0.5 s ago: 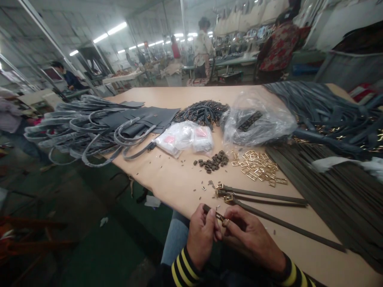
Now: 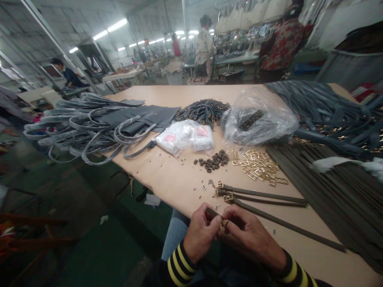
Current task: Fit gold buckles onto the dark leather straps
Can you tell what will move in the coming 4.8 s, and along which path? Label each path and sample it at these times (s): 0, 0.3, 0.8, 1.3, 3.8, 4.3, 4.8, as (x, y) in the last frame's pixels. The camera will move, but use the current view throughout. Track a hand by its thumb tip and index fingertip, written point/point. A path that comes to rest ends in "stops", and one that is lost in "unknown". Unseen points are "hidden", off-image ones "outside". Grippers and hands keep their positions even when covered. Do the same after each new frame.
dark leather strap: (214, 214) (212, 215) (213, 218) (223, 220) hidden hidden (224, 248)
gold buckle: (225, 225) (221, 226) (223, 224) (230, 225) hidden hidden (217, 239)
left hand: (223, 215)/(217, 219) (223, 215)/(218, 220) (221, 219)/(217, 220) (219, 224)/(230, 221) unknown

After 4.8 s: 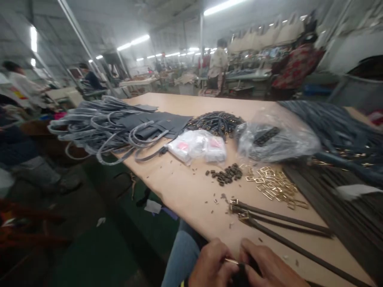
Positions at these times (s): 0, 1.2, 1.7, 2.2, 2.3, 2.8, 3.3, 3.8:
dark leather strap: (241, 273) (242, 216) (244, 227) (245, 239) (249, 242) (274, 227) (278, 226) (275, 232)
gold buckle: (232, 261) (219, 217) (225, 228) (234, 241) (238, 244) (244, 246) (239, 241) (235, 233)
left hand: (237, 267)/(231, 266) (222, 214)/(221, 223) unknown
right hand: (246, 265)/(245, 269) (230, 192)/(227, 193) unknown

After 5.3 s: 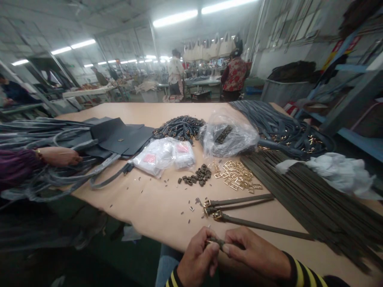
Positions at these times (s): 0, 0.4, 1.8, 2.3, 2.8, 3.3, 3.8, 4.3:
dark leather strap: (226, 245) (225, 235) hidden (255, 225) stops
gold buckle: (211, 242) (213, 236) hidden (208, 219) stops
dark leather strap: hidden hidden (287, 188) (279, 261) (217, 252) (210, 245) stops
small dark keeper loop: (221, 243) (221, 233) hidden hidden hidden hidden hidden hidden
left hand: (219, 242)/(218, 246) (220, 237)/(221, 235) unknown
right hand: (225, 247)/(238, 254) (228, 240)/(233, 245) (269, 189)/(268, 191) (255, 277)/outside (216, 256)/(219, 264) (210, 248)/(213, 254) (208, 249)/(210, 256) (207, 251)/(210, 253)

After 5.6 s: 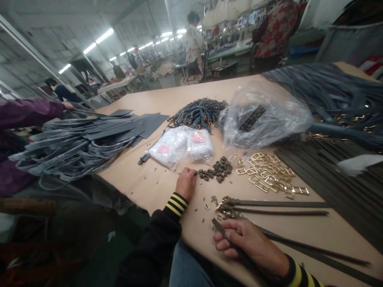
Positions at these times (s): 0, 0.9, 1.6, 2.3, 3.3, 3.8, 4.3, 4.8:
dark leather strap: (233, 246) (218, 238) (232, 228) (246, 218) (263, 213) (257, 230) (251, 247) (244, 265)
gold buckle: hidden hidden hidden hidden hidden hidden (231, 268) (226, 275)
small dark keeper loop: (198, 171) (211, 234) hidden hidden hidden hidden hidden hidden
left hand: (195, 174)/(200, 172) (212, 231)/(213, 229) (226, 250)/(219, 248) (232, 178)/(233, 181) (265, 210)/(246, 210) unknown
right hand: (220, 228)/(215, 231) (221, 241)/(226, 252) (219, 252)/(223, 260) (245, 211)/(240, 220) (249, 216)/(247, 214) unknown

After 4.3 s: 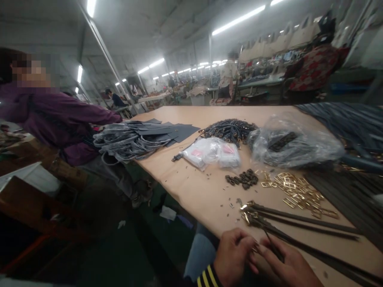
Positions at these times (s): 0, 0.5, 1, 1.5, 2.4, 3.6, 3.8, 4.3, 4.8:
dark leather strap: (273, 241) (265, 255) (268, 253) (271, 256) (264, 280) (265, 275) (257, 265) (251, 257) (250, 259)
gold buckle: (254, 249) (249, 252) (251, 251) (252, 256) (259, 270) (263, 269) (262, 269) (258, 263) (262, 265)
left hand: (256, 237)/(253, 247) (248, 239)/(246, 244) (258, 253)/(252, 252) (254, 250)/(252, 255) (262, 263)/(262, 269) (261, 263)/(255, 265) (253, 255)/(250, 258) (252, 249)/(248, 255) (258, 256)/(252, 261)

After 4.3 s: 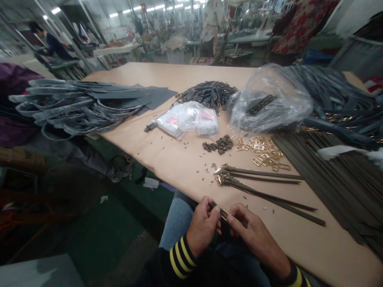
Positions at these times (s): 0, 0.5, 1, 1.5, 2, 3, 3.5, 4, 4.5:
dark leather strap: (220, 211) (219, 213) (217, 213) (223, 213) (228, 230) (228, 227) stops
gold buckle: (225, 215) (228, 216) (224, 214) (229, 219) (226, 229) (227, 228) (227, 231) (227, 234) (227, 222)
left hand: (221, 206)/(218, 210) (226, 211)/(221, 214) (222, 212)/(219, 216) (222, 215)/(229, 214) (226, 229)/(224, 227) (233, 231)/(222, 224) (233, 236)/(221, 223) (232, 241)/(223, 226) (229, 224)/(221, 220)
right hand: (226, 216)/(231, 222) (226, 214)/(231, 221) (225, 213)/(229, 221) (228, 217)/(232, 223) (225, 228)/(229, 233) (228, 228)/(225, 233) (226, 233)/(225, 238) (226, 234)/(228, 242) (227, 225)/(230, 230)

